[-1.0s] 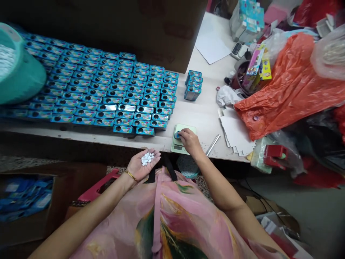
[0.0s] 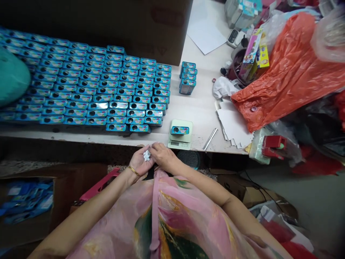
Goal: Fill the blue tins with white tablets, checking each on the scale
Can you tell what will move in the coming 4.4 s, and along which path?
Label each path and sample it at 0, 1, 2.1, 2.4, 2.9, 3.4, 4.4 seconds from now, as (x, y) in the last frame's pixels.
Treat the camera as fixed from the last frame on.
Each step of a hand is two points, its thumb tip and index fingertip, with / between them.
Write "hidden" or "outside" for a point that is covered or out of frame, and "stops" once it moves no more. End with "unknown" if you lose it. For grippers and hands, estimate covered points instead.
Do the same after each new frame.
handful of white tablets: hidden hidden (151, 151) (150, 151) (147, 155) (146, 156) hidden
right hand: (153, 154)/(150, 153) (153, 161)/(150, 158) (177, 130)/(174, 126) (178, 125)/(177, 120) (184, 128)/(182, 124) (180, 131)/(176, 127) (150, 159)/(147, 156)

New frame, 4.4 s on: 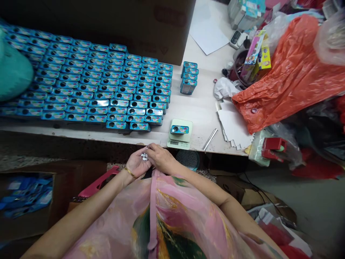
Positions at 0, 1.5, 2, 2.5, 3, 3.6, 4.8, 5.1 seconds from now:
handful of white tablets: hidden (151, 145) (148, 158) (151, 154) (154, 148) (146, 154) (150, 161) (152, 160)
right hand: (148, 158)/(146, 154) (180, 134)/(174, 131) (154, 159)/(151, 157) (154, 153)/(154, 152) (177, 129)/(175, 129) (194, 131)/(192, 128) (154, 159)/(153, 158) (155, 158)/(154, 157)

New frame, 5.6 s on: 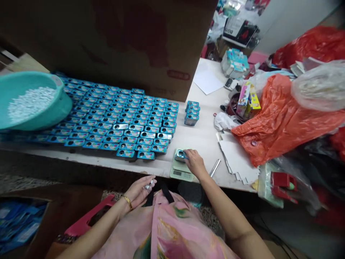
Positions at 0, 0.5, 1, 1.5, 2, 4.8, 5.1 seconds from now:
blue tin: (182, 155) (182, 127) stops
blue tin: (191, 120) (190, 118) (197, 137) (186, 160) stops
handful of white tablets: (151, 184) (139, 187) (145, 182) (157, 180) hidden (10, 100) (26, 105)
left hand: (152, 180)/(154, 177) (142, 183)/(142, 178) (147, 180)/(149, 175) (155, 171)/(160, 171) (154, 177)/(159, 178) (6, 94)/(11, 95) (28, 100)/(29, 96)
right hand: (186, 158)/(184, 150) (189, 121)/(186, 118) (200, 139)/(197, 137) (167, 179)/(164, 172) (156, 187)/(154, 185) unknown

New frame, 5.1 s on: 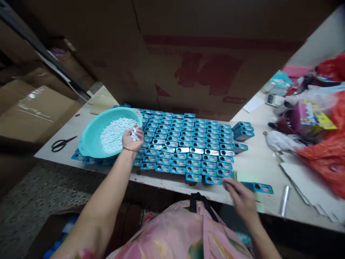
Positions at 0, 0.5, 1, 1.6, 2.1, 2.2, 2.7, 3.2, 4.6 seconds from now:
silver metal tube: (285, 201) (285, 201) (285, 201) (285, 201) (285, 201) (285, 201) (285, 201) (285, 201) (323, 180)
handful of white tablets: (135, 134) (213, 188) (235, 206) (233, 210) (240, 212) (238, 212) (242, 204) (247, 204) (236, 210)
left hand: (136, 129)/(137, 126) (214, 179)/(217, 178) (233, 199)/(236, 197) (231, 202)/(232, 199) (240, 201)/(243, 197) (238, 201)/(242, 197) (241, 196)/(244, 193) (246, 197)/(248, 194) (235, 203)/(236, 197)
right hand: (228, 188)/(224, 182) (223, 194)/(216, 189) (253, 214)/(248, 212) (268, 186)/(260, 183) (253, 216)/(244, 207) (250, 215)/(243, 207) (253, 206)/(249, 204) (272, 185)/(267, 184) (328, 191)/(319, 183)

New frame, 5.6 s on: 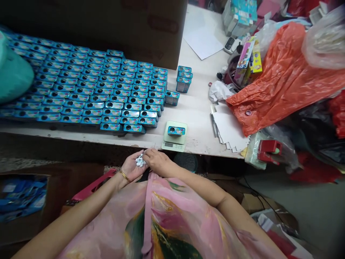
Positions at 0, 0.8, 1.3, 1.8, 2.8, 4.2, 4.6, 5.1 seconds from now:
blue tin: (176, 130) (176, 130) (176, 130) (176, 130) (160, 134) (175, 132) stops
handful of white tablets: (140, 160) (145, 149) (137, 165) (139, 162) (148, 141) (138, 161) (136, 165) (136, 158)
left hand: (144, 152)/(147, 150) (146, 143)/(152, 138) (140, 156)/(146, 151) (141, 155)/(143, 153) (148, 132)/(151, 133) (143, 152)/(144, 152) (140, 157)/(140, 156) (137, 152)/(140, 148)
right hand: (148, 161)/(144, 159) (175, 132)/(171, 129) (145, 165)/(141, 163) (150, 158)/(146, 155) (168, 140)/(163, 130) (145, 160)/(144, 159) (142, 166)/(142, 166) (178, 135)/(174, 125)

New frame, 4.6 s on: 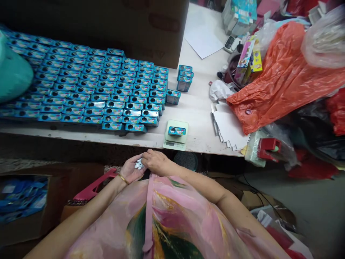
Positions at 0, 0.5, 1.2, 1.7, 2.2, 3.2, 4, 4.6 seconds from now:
blue tin: (177, 131) (174, 130) (171, 103) stops
blue tin: (184, 83) (184, 83) (181, 80) (181, 121) (177, 129) stops
handful of white tablets: (139, 164) (139, 157) (128, 161) (143, 148) (144, 154) (157, 136) (160, 136) (144, 157)
left hand: (143, 156)/(142, 155) (140, 152)/(143, 147) (128, 155)/(130, 151) (143, 143)/(147, 139) (148, 149)/(149, 144) (161, 133)/(164, 127) (161, 133)/(165, 127) (146, 152)/(150, 147)
right hand: (145, 164)/(145, 165) (180, 134)/(176, 124) (181, 82)/(179, 81) (185, 125)/(183, 124) (151, 154)/(146, 149) (171, 131)/(167, 130) (170, 134)/(166, 129) (158, 146)/(155, 146)

